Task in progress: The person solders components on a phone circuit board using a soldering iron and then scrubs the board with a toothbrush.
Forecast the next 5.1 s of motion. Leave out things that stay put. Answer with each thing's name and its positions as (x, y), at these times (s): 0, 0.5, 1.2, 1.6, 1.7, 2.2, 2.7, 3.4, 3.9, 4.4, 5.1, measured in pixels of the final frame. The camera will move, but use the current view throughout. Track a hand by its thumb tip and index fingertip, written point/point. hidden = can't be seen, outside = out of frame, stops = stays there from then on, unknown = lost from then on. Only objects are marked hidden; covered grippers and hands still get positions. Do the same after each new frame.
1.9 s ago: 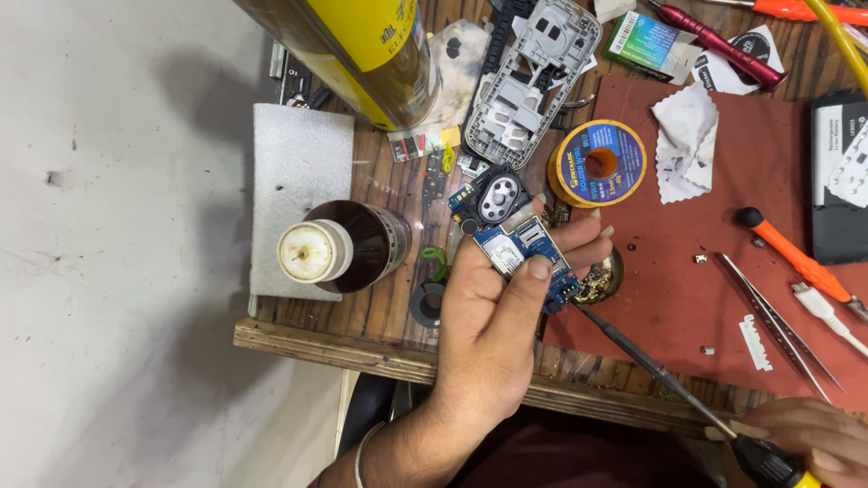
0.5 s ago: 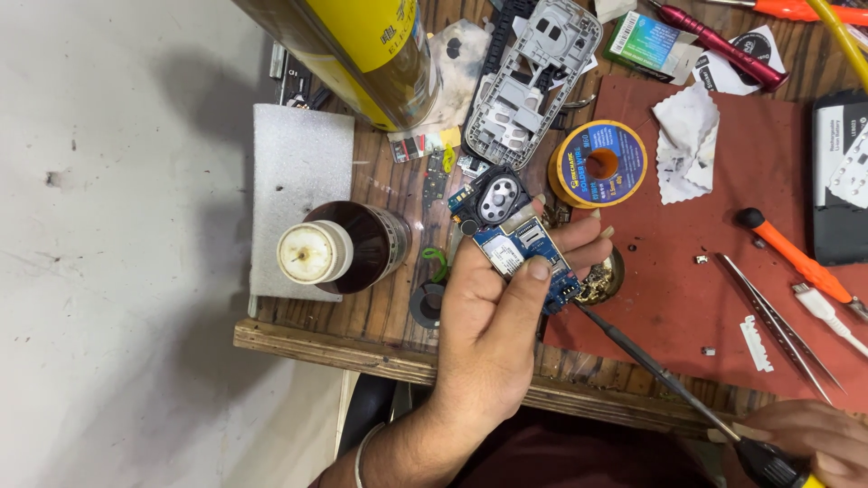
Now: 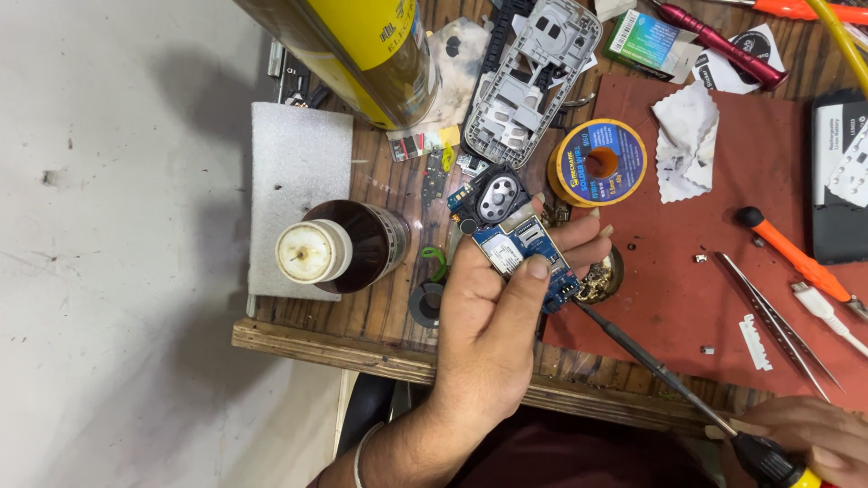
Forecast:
soldering iron: (705, 409) (705, 409) (707, 408) (714, 412) (712, 411) (705, 413) (701, 412) (773, 367) hidden hidden hidden
left hand: (536, 259)/(540, 202) (535, 259)/(539, 201) (536, 258)/(538, 201) (537, 260)/(538, 200) (537, 260)/(539, 201) (536, 260)/(538, 203) (534, 259)/(538, 203) (531, 261)/(533, 208) (532, 270)/(538, 217) (554, 259)/(561, 198) (557, 268)/(561, 212)
right hand: (795, 452)/(754, 441) (777, 455)/(750, 440) (786, 452)/(760, 438) (784, 457)/(759, 441) (783, 449)/(756, 439) (805, 454)/(756, 442) (772, 457)/(751, 437) (819, 426)/(773, 407) outside/(850, 254) outside outside

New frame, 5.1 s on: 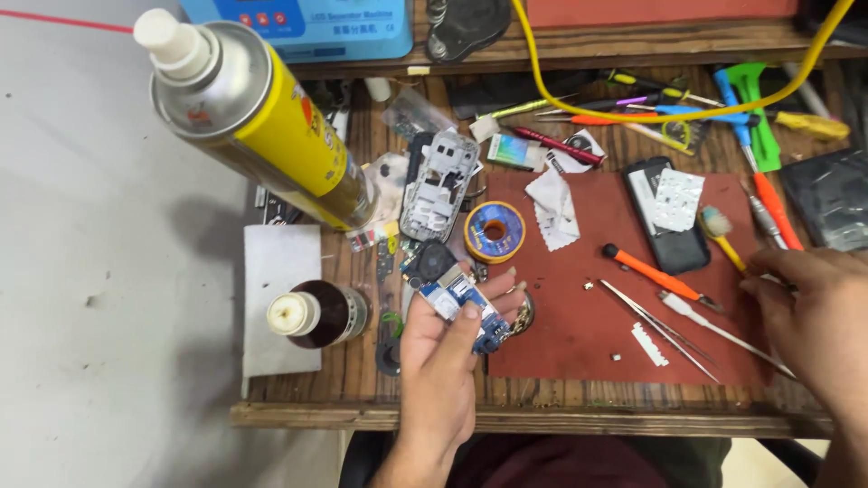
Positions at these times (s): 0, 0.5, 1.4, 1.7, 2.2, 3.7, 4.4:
yellow and purple toothbrush: (736, 259) (699, 286) (599, 335) stops
yellow spray can: (271, 133) (271, 133) (271, 133) (271, 133) (539, 87) (750, 352) (748, 348)
left hand: (470, 306)/(468, 268) (467, 300)/(465, 263) (465, 297)/(466, 259) (466, 297)/(466, 259) (461, 295)/(461, 259) stops
right hand: (744, 272)/(753, 263) (714, 320)/(709, 297) (502, 261)/(490, 149) (263, 217)/(173, 2) (553, 201)/(554, 112) (688, 407)/(675, 307) (684, 403)/(674, 303)

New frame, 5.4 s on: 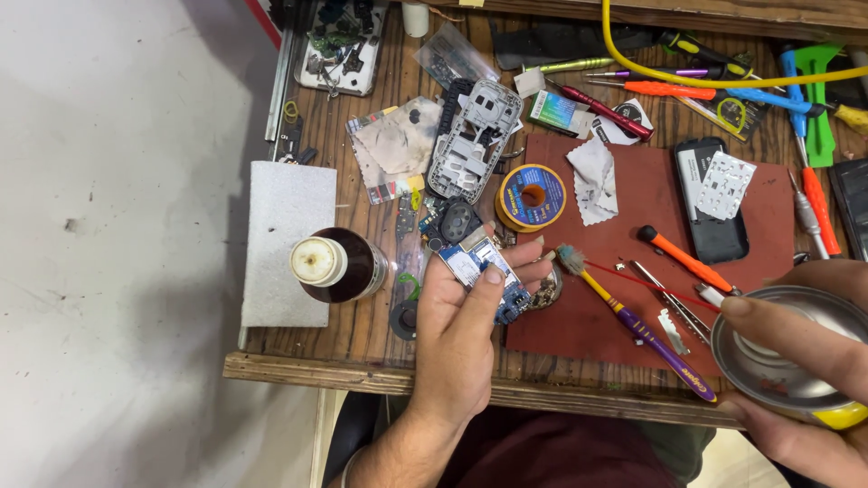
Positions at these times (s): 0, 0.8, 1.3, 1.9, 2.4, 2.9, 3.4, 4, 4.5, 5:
blue phone circuit board: (475, 258) (483, 261) (490, 259) (485, 262) (483, 263) (505, 275) (500, 281) (493, 277) (502, 280) (490, 287)
yellow and purple toothbrush: (635, 323) (635, 323) (635, 323) (626, 316) (666, 323) (674, 329) (680, 333) (665, 334) (698, 322) (678, 350)
yellow spray can: (795, 359) (501, 52) (335, 42) (318, 71) stops
left hand: (490, 267)/(494, 233) (498, 267)/(502, 230) (506, 266)/(512, 226) (502, 273)/(503, 232) (507, 277)/(503, 231) (522, 290)/(527, 245) (525, 296)/(526, 251) (517, 295)/(519, 247) (524, 299)/(525, 252) (520, 305)/(517, 255)
right hand: (729, 410)/(739, 300) (440, 118)/(448, 29) (298, 81)/outside (639, 346)/(638, 307) (665, 347)/(674, 298) (655, 348)/(655, 316) (638, 349)/(641, 321) (630, 346)/(634, 321) (693, 345)/(699, 315) (646, 368)/(640, 334)

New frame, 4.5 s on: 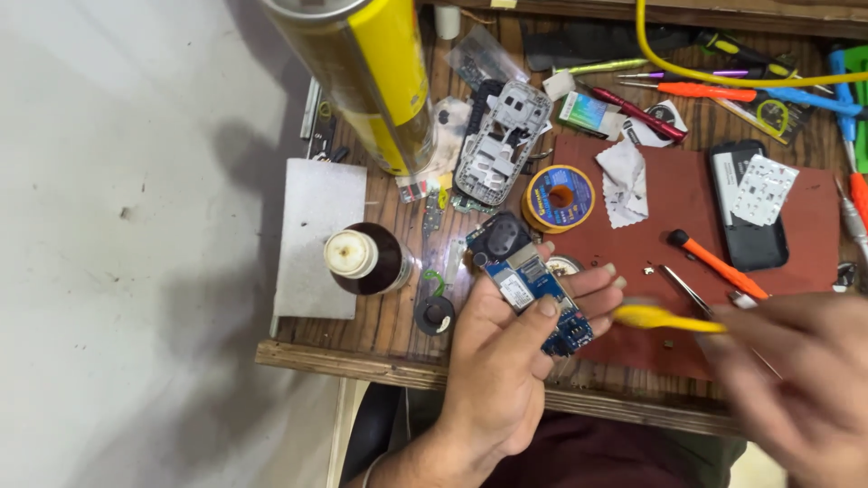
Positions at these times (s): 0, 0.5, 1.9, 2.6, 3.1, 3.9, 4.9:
yellow and purple toothbrush: (726, 328) (703, 355) (686, 346) (743, 341) (675, 352) (706, 344) (697, 338)
right hand: (719, 351)/(726, 321) (670, 372)/(664, 338) (651, 359)/(645, 329) (724, 352)/(722, 337) (647, 361)/(643, 331) (653, 356)/(651, 328) (654, 357)/(647, 325)

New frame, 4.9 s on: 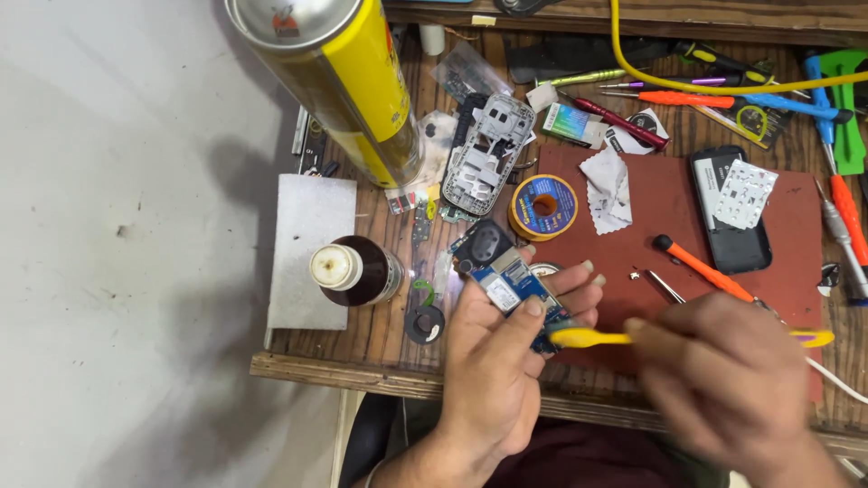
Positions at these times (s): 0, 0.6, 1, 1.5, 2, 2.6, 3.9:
yellow and purple toothbrush: (685, 338) (699, 332) (678, 350) (679, 342) (675, 340) (678, 341) (707, 328)
right hand: (644, 357)/(637, 325) (667, 351)/(659, 319) (657, 369)/(651, 338) (642, 356)/(635, 329) (641, 356)/(630, 327) (642, 360)/(633, 329) (645, 345)/(653, 324)

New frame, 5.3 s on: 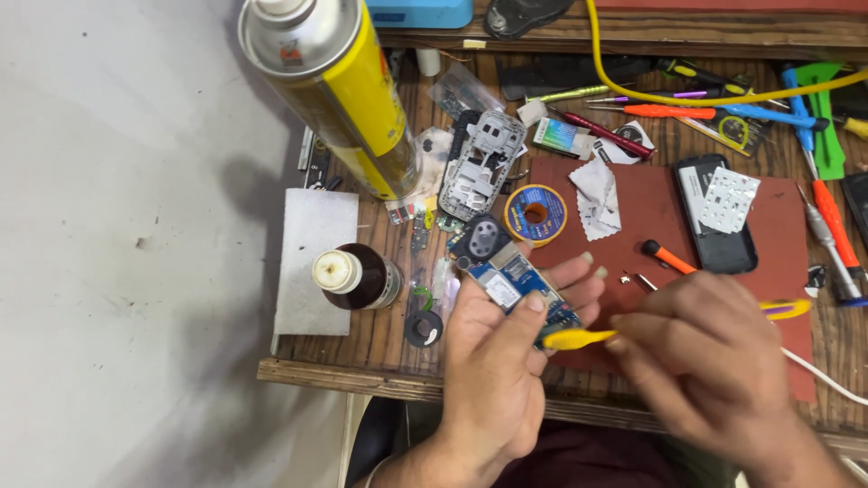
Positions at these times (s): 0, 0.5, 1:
yellow and purple toothbrush: (674, 325) (760, 319) (763, 338)
left hand: (534, 296)/(528, 248) (522, 288)/(518, 233) (530, 287)/(528, 244)
right hand: (621, 341)/(630, 322) (741, 327)/(747, 303) (740, 344)/(747, 321)

